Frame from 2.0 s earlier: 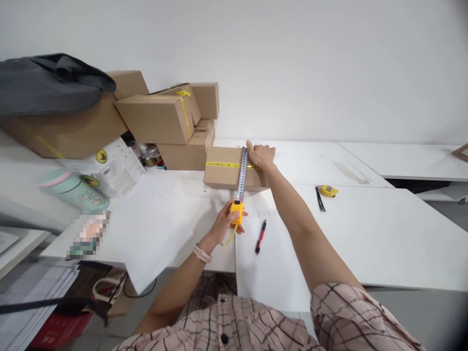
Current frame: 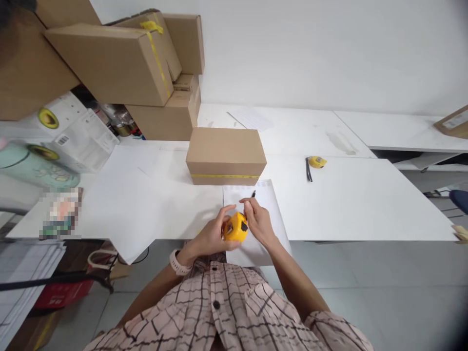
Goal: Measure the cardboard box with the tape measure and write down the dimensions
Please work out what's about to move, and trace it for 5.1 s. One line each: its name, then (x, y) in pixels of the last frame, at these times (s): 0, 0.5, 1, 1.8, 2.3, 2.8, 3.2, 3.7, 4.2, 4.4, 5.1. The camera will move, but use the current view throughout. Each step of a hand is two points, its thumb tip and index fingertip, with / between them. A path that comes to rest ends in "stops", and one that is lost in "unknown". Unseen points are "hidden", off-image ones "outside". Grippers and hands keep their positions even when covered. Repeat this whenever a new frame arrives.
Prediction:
yellow tape measure with yellow strap: (235, 228) (221, 196) stops
red and black pen: (253, 196) (253, 210) (259, 211) (275, 185) (272, 182) stops
left hand: (239, 243)/(236, 207) (221, 204)/(222, 188) (242, 214)/(252, 202) (258, 214)/(258, 197) stops
right hand: (248, 200)/(243, 205) (256, 203)/(251, 199) (265, 204)/(261, 208) (262, 184)/(262, 187) stops

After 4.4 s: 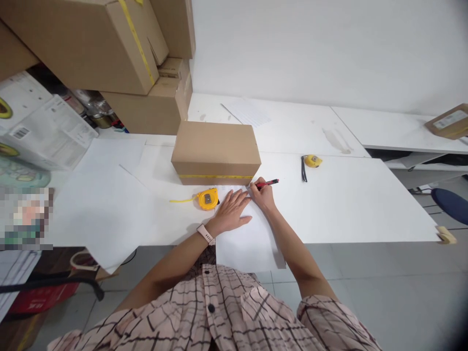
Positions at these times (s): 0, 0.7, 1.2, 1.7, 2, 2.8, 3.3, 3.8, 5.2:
yellow tape measure with yellow strap: (208, 199) (208, 199) (208, 199) (212, 199) (212, 199) (173, 145) (165, 132) (165, 132) (221, 188)
red and black pen: (265, 183) (266, 183) (265, 184) (249, 219) stops
left hand: (251, 217)/(251, 200) (251, 217)/(251, 200) (251, 216)/(251, 200) (214, 205)/(214, 191) (216, 208)/(215, 191) (173, 142)/(169, 132) (162, 121)/(162, 125) (162, 121)/(164, 127) (220, 184)/(226, 188)
right hand: (252, 184)/(255, 189) (253, 183)/(256, 189) (253, 182)/(258, 188) (256, 210)/(244, 202) (252, 207)/(242, 202) (261, 133)/(266, 134) (255, 139)/(257, 138) (251, 138)/(253, 149) (221, 115)/(223, 125)

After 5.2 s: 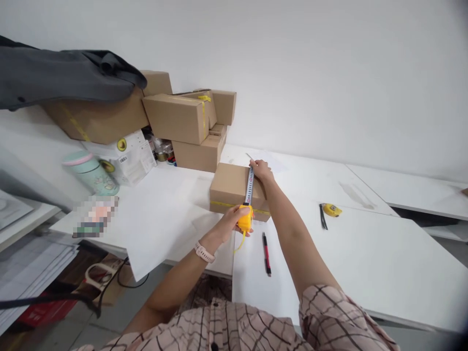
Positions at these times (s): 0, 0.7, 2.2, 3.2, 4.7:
cardboard box with yellow tape: (238, 190) (238, 190) (245, 173) (245, 178) (241, 186)
yellow tape measure with yellow strap: (245, 217) (233, 218) (242, 223) (232, 228) (231, 225)
left hand: (251, 209)/(253, 215) (237, 212)/(236, 208) (249, 222)/(247, 215) (237, 231)/(236, 216) (233, 231)/(235, 214)
right hand: (251, 161)/(251, 168) (268, 156)/(262, 161) (268, 155)/(262, 161) (257, 160)/(261, 166) (273, 243)/(267, 239)

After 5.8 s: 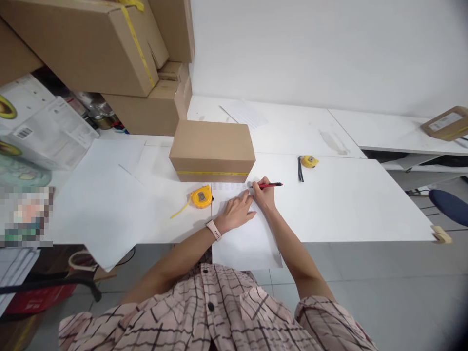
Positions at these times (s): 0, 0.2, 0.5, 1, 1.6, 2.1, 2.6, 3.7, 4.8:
yellow tape measure with yellow strap: (202, 197) (202, 197) (202, 197) (202, 197) (202, 197) (202, 197) (202, 197) (204, 197) (150, 131)
red and black pen: (268, 185) (266, 185) (265, 185) (266, 185) (267, 185) (268, 185) (267, 184) (251, 215) (248, 222)
left hand: (254, 212)/(253, 199) (254, 212)/(253, 199) (254, 212)/(253, 200) (253, 212)/(252, 200) (253, 212)/(252, 201) (253, 212)/(252, 200) (253, 212)/(252, 200) (207, 204)/(206, 189) (146, 119)/(148, 124)
right hand: (253, 183)/(259, 188) (253, 183)/(259, 188) (253, 183)/(258, 188) (254, 183)/(259, 188) (255, 184)/(260, 188) (255, 184)/(261, 188) (256, 183)/(261, 188) (257, 208)/(247, 201) (253, 134)/(257, 133)

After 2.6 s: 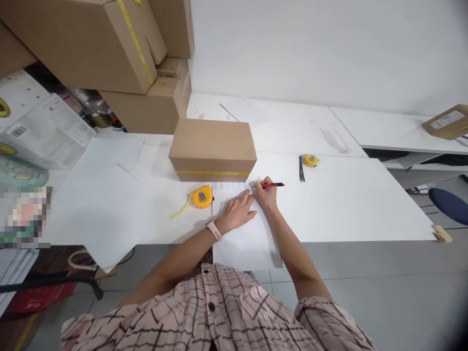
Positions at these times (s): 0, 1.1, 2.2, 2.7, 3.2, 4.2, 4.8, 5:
yellow tape measure with yellow strap: (203, 197) (205, 197) (149, 130) (153, 130) (191, 187) (207, 192) (162, 179) (158, 158)
red and black pen: (269, 184) (252, 218) (243, 238) stops
left hand: (255, 212)/(253, 200) (208, 204)/(207, 189) (144, 117)/(147, 123) (150, 121)/(152, 124) (188, 192)/(193, 177) (204, 182)/(217, 185) (161, 175)/(165, 167) (153, 153)/(161, 147)
right hand: (257, 183)/(262, 188) (259, 208)/(248, 201) (254, 133)/(258, 131) (242, 134)/(249, 144) (241, 119)/(240, 129) unknown

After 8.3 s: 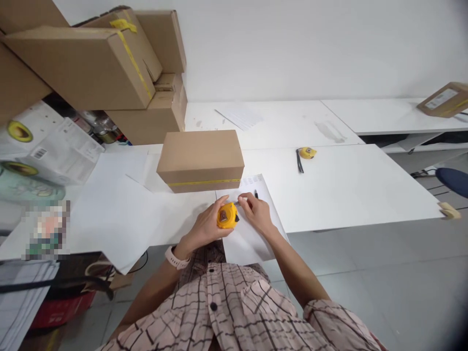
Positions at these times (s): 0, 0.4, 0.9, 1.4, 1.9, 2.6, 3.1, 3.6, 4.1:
yellow tape measure with yellow strap: (227, 215) (214, 199) (209, 197) stops
red and black pen: (257, 196) (260, 209) (279, 184) (271, 171) (274, 176) stops
left hand: (230, 228)/(228, 196) (216, 207)/(216, 187) (256, 220)/(257, 202) (270, 216)/(264, 196) stops
right hand: (240, 197)/(240, 197) (259, 200)/(256, 195) (267, 181)/(268, 181) (260, 174)/(261, 179) (261, 177)/(265, 182) stops

